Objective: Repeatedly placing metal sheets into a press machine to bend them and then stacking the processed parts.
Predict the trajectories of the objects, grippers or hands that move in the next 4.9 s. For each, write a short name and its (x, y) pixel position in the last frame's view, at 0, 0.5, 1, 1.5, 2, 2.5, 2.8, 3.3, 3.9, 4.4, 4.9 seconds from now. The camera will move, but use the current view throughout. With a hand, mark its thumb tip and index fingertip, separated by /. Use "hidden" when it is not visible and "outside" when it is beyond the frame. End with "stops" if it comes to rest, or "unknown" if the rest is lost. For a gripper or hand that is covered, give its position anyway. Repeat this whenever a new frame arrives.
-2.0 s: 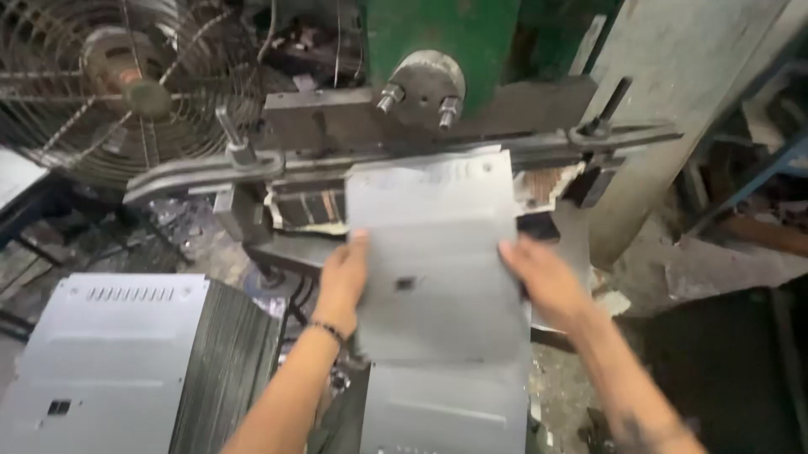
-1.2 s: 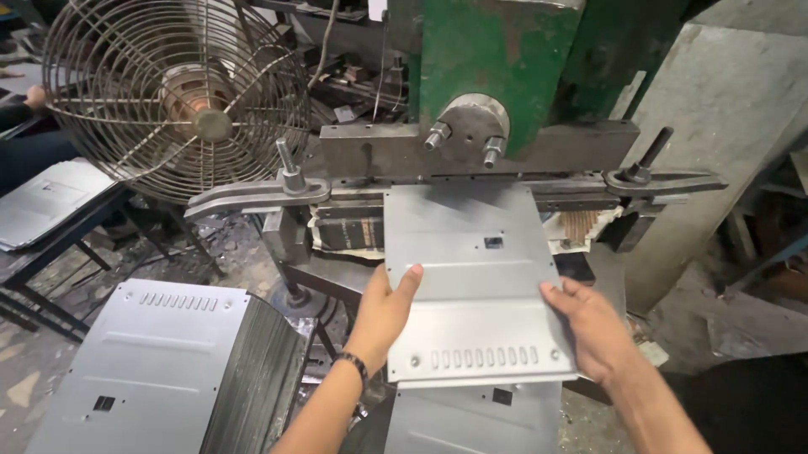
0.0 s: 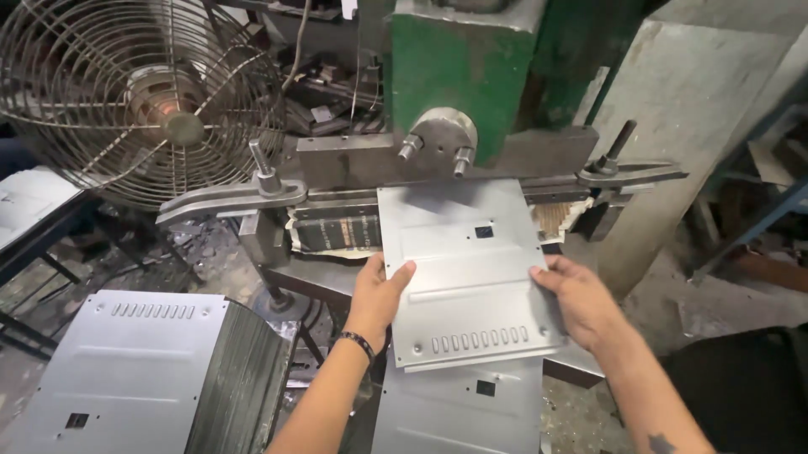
grey vented metal sheet: (467, 270) (451, 408) stops
grey vented metal sheet: (124, 378) (124, 378) outside (385, 340) (457, 278) (460, 277) (460, 277) (447, 279) (377, 376) (460, 282) (460, 277)
left hand: (410, 262)/(407, 252) (171, 287)/(162, 282) outside (302, 335)/(313, 324) (380, 263)/(389, 295) (382, 263)/(395, 293) (381, 263)/(395, 292) (363, 265)/(382, 278) (481, 330)/(424, 335) (405, 260)/(398, 259) (405, 254)/(405, 250)
right hand: (537, 267)/(532, 264) (594, 352)/(590, 349) (531, 347)/(523, 349) (474, 319)/(474, 332) (510, 249)/(512, 261) (511, 247)/(515, 254) (511, 246)/(511, 257) (509, 263)/(498, 263) (450, 378)/(447, 368) (525, 274)/(511, 285) (523, 264)/(510, 274)

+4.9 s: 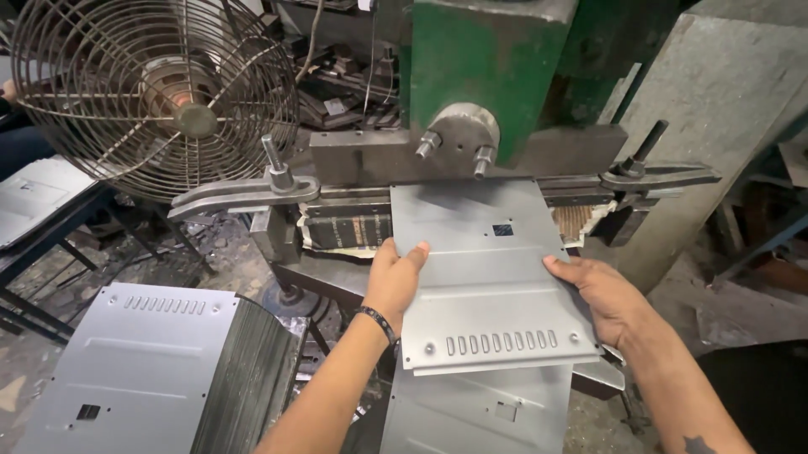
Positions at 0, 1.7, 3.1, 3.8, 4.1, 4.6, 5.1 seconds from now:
grey vented metal sheet: (485, 272) (486, 425) stops
grey vented metal sheet: (133, 378) (290, 370) (493, 275) (464, 316) (403, 359) (483, 271) (487, 275)
left hand: (424, 246)/(423, 243) (205, 445)/(214, 418) (412, 246)/(414, 269) (373, 240)/(381, 271) (497, 283)/(462, 290) (421, 242)/(412, 254) (424, 241)/(421, 252)
right hand: (547, 260)/(531, 270) (482, 340)/(457, 349) (541, 236)/(542, 246) (567, 273)/(522, 290) (496, 323)/(462, 328) (561, 281)/(544, 278) (565, 283)/(548, 282)

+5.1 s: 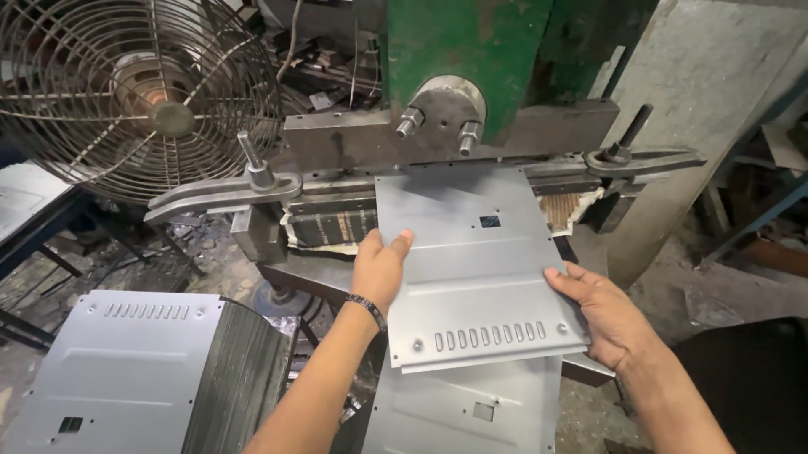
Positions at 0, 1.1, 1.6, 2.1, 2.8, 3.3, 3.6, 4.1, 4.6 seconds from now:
grey vented metal sheet: (472, 265) (462, 380) (470, 390) (459, 370) (385, 382) (439, 371) (471, 395) stops
grey vented metal sheet: (116, 381) (116, 381) (116, 381) (116, 381) (116, 381) (116, 381) (131, 386) outside (141, 400)
left hand: (408, 232)/(406, 244) (378, 353)/(352, 331) (414, 376)/(408, 393) (409, 356)/(411, 357) (343, 348)/(352, 355) (194, 293)/(196, 294) (54, 394)/outside outside outside
right hand: (551, 270)/(534, 270) (607, 395)/(603, 389) (542, 395)/(551, 413) unknown

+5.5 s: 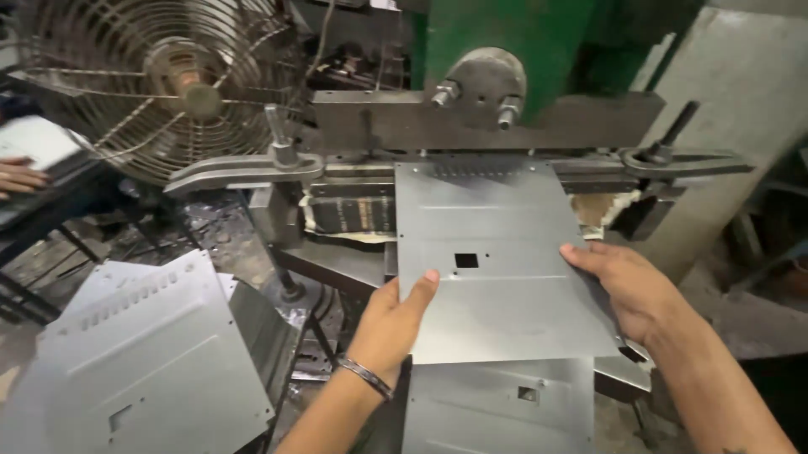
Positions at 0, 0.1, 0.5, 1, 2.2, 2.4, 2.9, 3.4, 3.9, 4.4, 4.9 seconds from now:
grey vented metal sheet: (499, 259) (503, 259) (506, 262) (495, 272) (509, 255) (513, 254) (516, 266) (520, 394) (520, 394) (526, 428) (518, 383)
grey vented metal sheet: (145, 372) (145, 372) (145, 372) (145, 372) (145, 372) (145, 372) (145, 372) (145, 372) (95, 392) (109, 396) (314, 320)
left hand: (431, 276)/(443, 283) (432, 270)/(446, 281) (425, 234)/(445, 242) (410, 256)/(414, 269) (425, 223)/(433, 232) (425, 223)/(434, 230) (424, 230)/(422, 234) (389, 317)/(362, 282) (82, 411)/(48, 399) (60, 433)/(62, 422) (200, 324)/(227, 319)
right hand: (566, 250)/(557, 258) (571, 249)/(564, 257) (574, 250)/(565, 257) (563, 279)/(551, 277) (582, 253)/(566, 257) (582, 253)/(562, 257) (584, 255)/(566, 252) (632, 334)/(628, 325) (693, 402)/(674, 398) (570, 423)/(571, 415) (545, 401)/(537, 390)

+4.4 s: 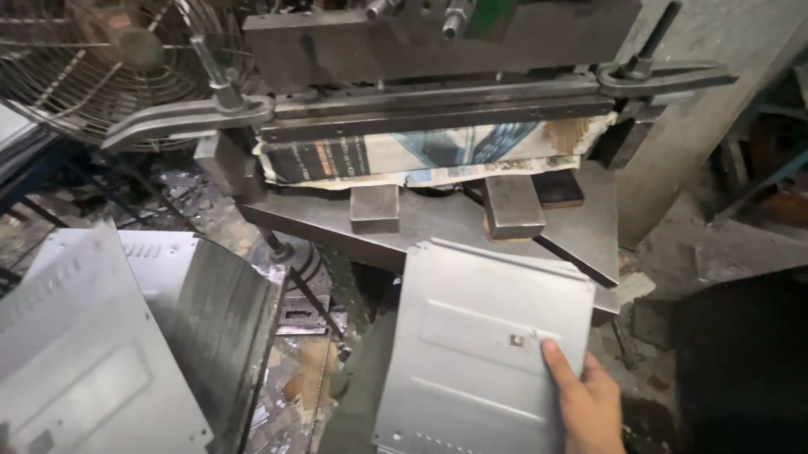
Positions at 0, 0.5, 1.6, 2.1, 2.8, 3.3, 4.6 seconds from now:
grey vented metal sheet: (486, 356) (446, 307) stops
grey vented metal sheet: (88, 359) (268, 270) (472, 185) (467, 194) (335, 288) (456, 194) (474, 194)
left hand: (48, 397)/(50, 387) (156, 281)/(190, 275) (401, 176)/(407, 174) (398, 183)/(405, 184) (453, 213)/(401, 236) (378, 182)/(365, 186) (389, 164)/(395, 172)
right hand: (545, 349)/(547, 342) (523, 332)/(517, 323) (567, 191)/(560, 200) (568, 196)/(560, 200) (504, 251)/(456, 275) (554, 202)/(536, 209) (569, 191)/(556, 200)

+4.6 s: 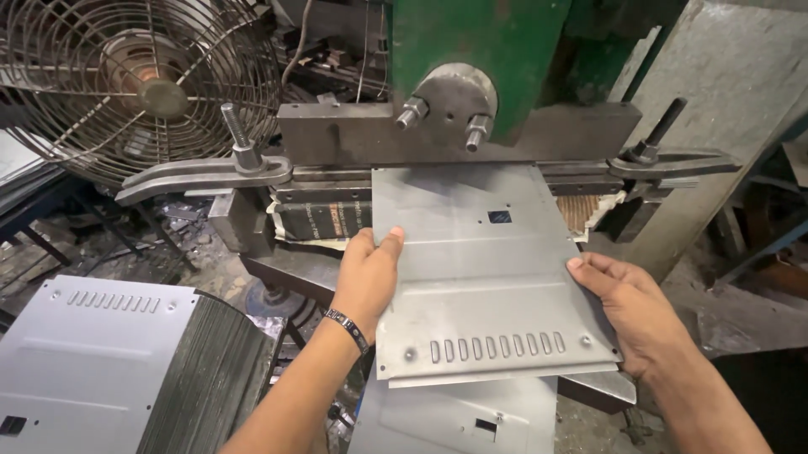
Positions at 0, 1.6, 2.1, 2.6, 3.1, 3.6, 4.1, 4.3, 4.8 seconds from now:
grey vented metal sheet: (482, 267) (457, 418) stops
grey vented metal sheet: (78, 372) (78, 372) outside (236, 361) (457, 271) (465, 273) (458, 274) (453, 320) (425, 297)
left hand: (399, 228)/(404, 235) (345, 345)/(334, 338) outside (140, 419)/(157, 395) (397, 254)/(410, 255) (399, 255)/(411, 257) (383, 271)/(386, 273) (349, 223)/(350, 271) (426, 250)/(396, 202)

